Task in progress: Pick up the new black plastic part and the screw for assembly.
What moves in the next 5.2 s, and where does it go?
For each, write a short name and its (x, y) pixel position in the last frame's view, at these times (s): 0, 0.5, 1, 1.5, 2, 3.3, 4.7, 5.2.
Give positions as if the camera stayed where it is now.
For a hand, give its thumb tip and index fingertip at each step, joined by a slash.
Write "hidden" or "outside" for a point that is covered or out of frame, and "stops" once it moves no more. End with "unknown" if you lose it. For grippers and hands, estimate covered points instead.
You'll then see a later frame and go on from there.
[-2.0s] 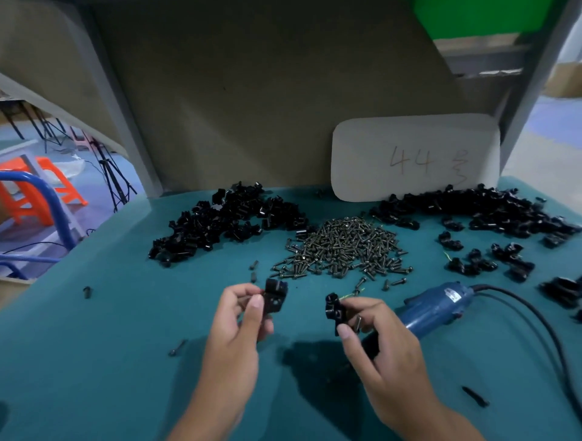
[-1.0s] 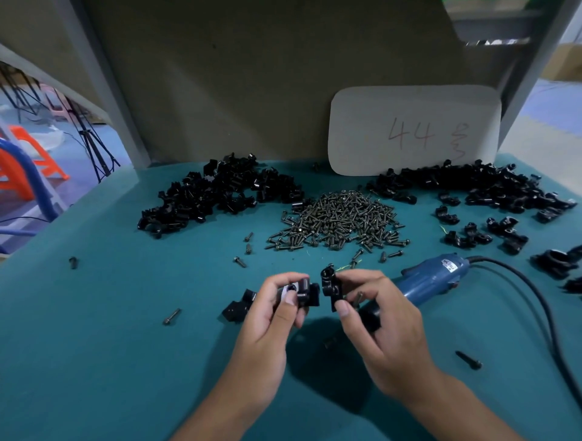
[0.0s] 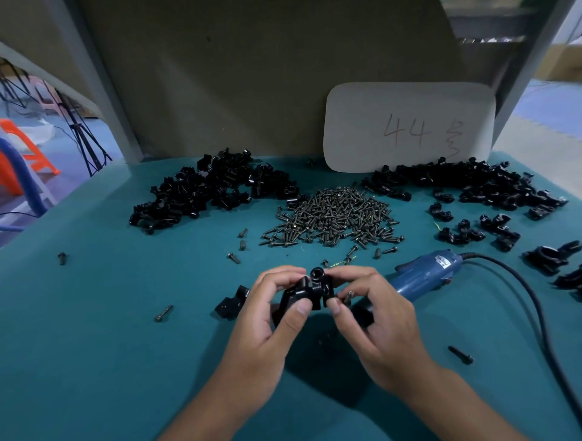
black plastic clamp body: (298, 295) (289, 300) (286, 300) (286, 300) (288, 301) (298, 309) (279, 282) (286, 289)
black plastic clamp cap: (322, 285) (313, 290) (310, 290) (310, 291) (311, 292) (320, 299) (295, 276) (302, 282)
dark metal screw: (349, 297) (337, 304) (343, 286) (324, 289) (319, 293) hidden hidden hidden
dark metal screw: hidden hidden hidden hidden hidden hidden (316, 275) (314, 287)
left hand: (307, 298)/(309, 277) (310, 301)/(309, 275) (307, 297)/(304, 276) (309, 299)/(302, 277) (310, 300)/(305, 278) (319, 309)/(314, 287) (296, 295)/(298, 269) (306, 303)/(302, 275)
right hand: (333, 295)/(340, 294) (324, 303)/(330, 301) (342, 284)/(330, 273) (337, 286)/(330, 280) (328, 292)/(326, 286) (328, 295)/(335, 312) (324, 273)/(319, 267) (316, 289)/(317, 284)

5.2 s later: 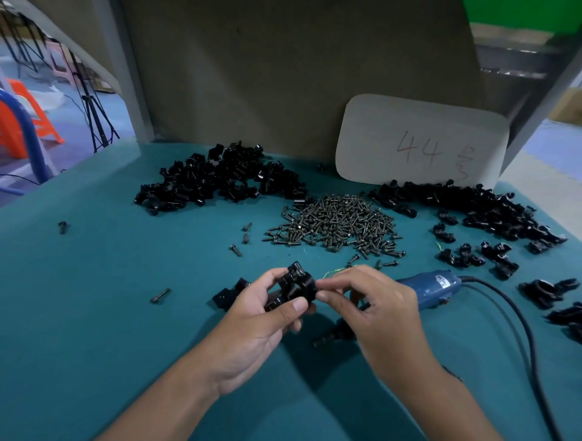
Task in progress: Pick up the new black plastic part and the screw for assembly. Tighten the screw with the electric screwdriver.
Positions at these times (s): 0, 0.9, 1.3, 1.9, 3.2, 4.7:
black plastic clamp body: (288, 287) (296, 298) (289, 292) (285, 294) (294, 297) (297, 308)
black plastic clamp cap: (305, 283) (313, 291) (308, 285) (304, 287) (313, 292) (319, 303)
dark metal screw: (317, 289) (320, 292) (321, 293) (316, 294) (325, 300) (328, 316)
blue electric screwdriver: (423, 291) (423, 291) (423, 291) (481, 286) (493, 265) (473, 269)
left hand: (308, 304)/(305, 276) (319, 312)/(317, 292) (309, 307)/(307, 281) (303, 305)/(300, 284) (311, 314)/(314, 289) (317, 326)/(322, 300)
right hand: (318, 292)/(320, 286) (329, 292)/(342, 316) (409, 277)/(435, 301) (439, 257)/(443, 247) (480, 231)/(504, 223) (476, 233)/(495, 219)

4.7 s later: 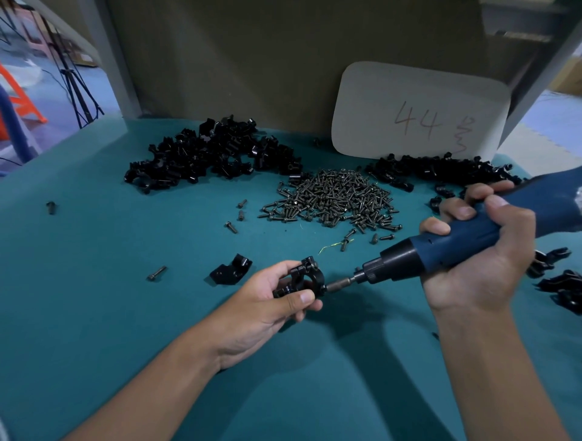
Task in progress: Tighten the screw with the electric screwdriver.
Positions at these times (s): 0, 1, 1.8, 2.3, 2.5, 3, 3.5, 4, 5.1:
black plastic clamp body: (295, 281) (299, 319) outside (338, 346) (284, 285) (270, 270) (279, 268) (298, 292) (297, 293)
black plastic clamp cap: (316, 275) (319, 324) outside (310, 328) (299, 290) (285, 274) (295, 273) (322, 285) (315, 286)
dark metal screw: hidden (332, 331) hidden hidden hidden hidden hidden (327, 280) (320, 285)
blue electric screwdriver: (473, 233) (463, 243) (465, 269) (483, 268) (470, 254) (427, 260) (432, 266) (450, 265) (446, 262)
left hand: (314, 298)/(319, 273) (304, 276)/(307, 269) (353, 403)/(391, 400) (357, 358)/(353, 345) (284, 264)/(297, 276) (279, 255)/(294, 263) (279, 255)/(290, 259) (316, 299)/(302, 283) (319, 296)/(313, 284)
right hand: (474, 201)/(494, 186) (471, 207)/(487, 192) (460, 218)/(475, 214) (471, 223)/(482, 223) (474, 223)/(482, 224) (429, 232)/(433, 231) (428, 235)/(433, 235) (444, 236)/(447, 237) (450, 228)/(459, 228)

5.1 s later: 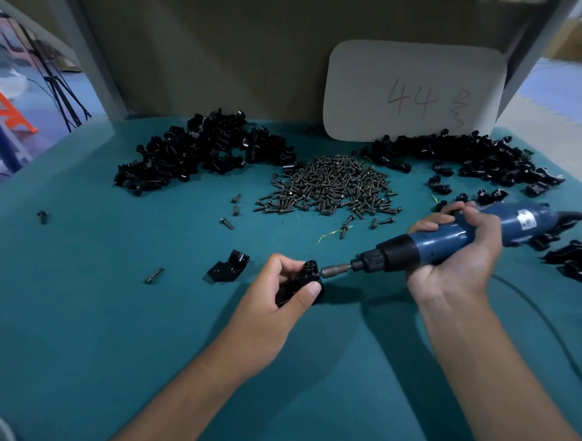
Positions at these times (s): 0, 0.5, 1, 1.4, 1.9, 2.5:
black plastic clamp body: (296, 286) (294, 286) (294, 286) (295, 289) (297, 290) (277, 277)
black plastic clamp cap: (314, 276) (312, 276) (311, 276) (313, 278) (316, 281) (291, 269)
dark metal screw: (319, 275) (318, 275) (316, 275) (310, 273) (303, 271) (296, 269)
blue electric screwdriver: (446, 242) (438, 245) (436, 244) (440, 240) (444, 237) (419, 244)
left hand: (318, 287)/(312, 275) (320, 288)/(309, 278) (321, 288)/(308, 278) (330, 299)/(311, 271) (327, 301)/(313, 281) (296, 272)/(288, 265)
right hand: (450, 206)/(459, 206) (442, 212)/(452, 214) (437, 213)/(447, 216) (443, 209)/(455, 206) (448, 201)/(454, 193) (419, 210)/(420, 222)

